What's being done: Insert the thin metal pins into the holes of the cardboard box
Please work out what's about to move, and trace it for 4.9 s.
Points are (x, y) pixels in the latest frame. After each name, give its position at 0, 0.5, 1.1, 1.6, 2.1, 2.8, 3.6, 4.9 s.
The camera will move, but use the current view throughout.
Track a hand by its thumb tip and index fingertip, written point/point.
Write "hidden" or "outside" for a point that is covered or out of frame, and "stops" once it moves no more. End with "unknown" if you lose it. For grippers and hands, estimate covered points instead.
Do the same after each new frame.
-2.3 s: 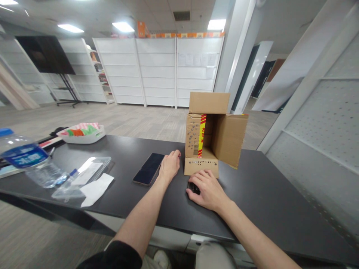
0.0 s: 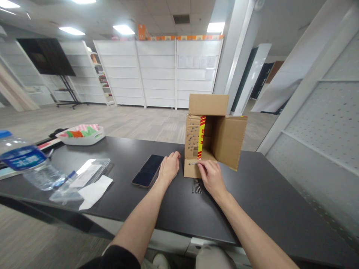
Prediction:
left hand: (177, 159)/(180, 159) (177, 159)/(180, 159) (177, 159)/(180, 159) (177, 159)/(180, 159) (177, 159)/(180, 159) (177, 159)/(180, 159) (177, 158)/(180, 159) (194, 144)/(186, 156)
right hand: (200, 165)/(197, 165) (200, 165)/(196, 166) (200, 167)/(197, 168) (200, 173)/(197, 169) (195, 191)/(193, 183) (195, 191)/(192, 183) (194, 191)/(192, 183) (192, 193)/(189, 185)

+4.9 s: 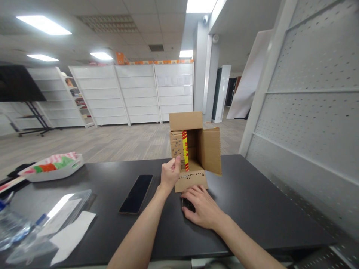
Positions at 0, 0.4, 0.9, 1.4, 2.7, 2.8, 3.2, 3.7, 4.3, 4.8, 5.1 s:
left hand: (179, 159)/(174, 171) (174, 158)/(175, 170) (174, 159)/(177, 170) (179, 159)/(174, 173) (182, 160)/(173, 173) (181, 160)/(173, 172) (181, 161)/(173, 172) (176, 163)/(169, 170) (167, 162)/(161, 168) stops
right hand: (184, 209)/(181, 202) (183, 207)/(181, 203) (184, 197)/(183, 200) (194, 169)/(190, 173) (188, 177)/(184, 178) (188, 178)/(185, 179) (189, 177)/(187, 178) (192, 178)/(189, 179) (191, 196)/(186, 196) (192, 202)/(185, 201) (191, 202)/(185, 203)

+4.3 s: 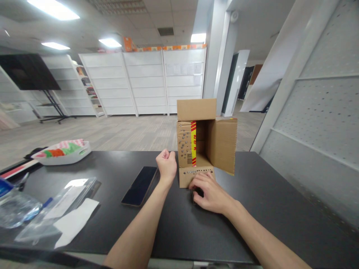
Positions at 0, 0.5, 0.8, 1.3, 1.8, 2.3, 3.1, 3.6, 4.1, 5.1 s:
right hand: (197, 193)/(192, 192) (198, 199)/(190, 197) (197, 199)/(191, 199) (198, 200)/(191, 200) (196, 202)/(193, 205) (191, 191)/(190, 196) (203, 167)/(202, 167) (203, 167)/(204, 166) (202, 168)/(202, 168) (198, 172)/(196, 173)

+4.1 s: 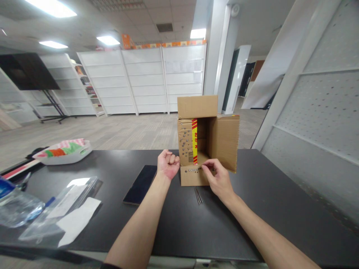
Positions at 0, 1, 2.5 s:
right hand: (203, 166)/(204, 166) (200, 170)/(198, 171) (201, 171)/(198, 172)

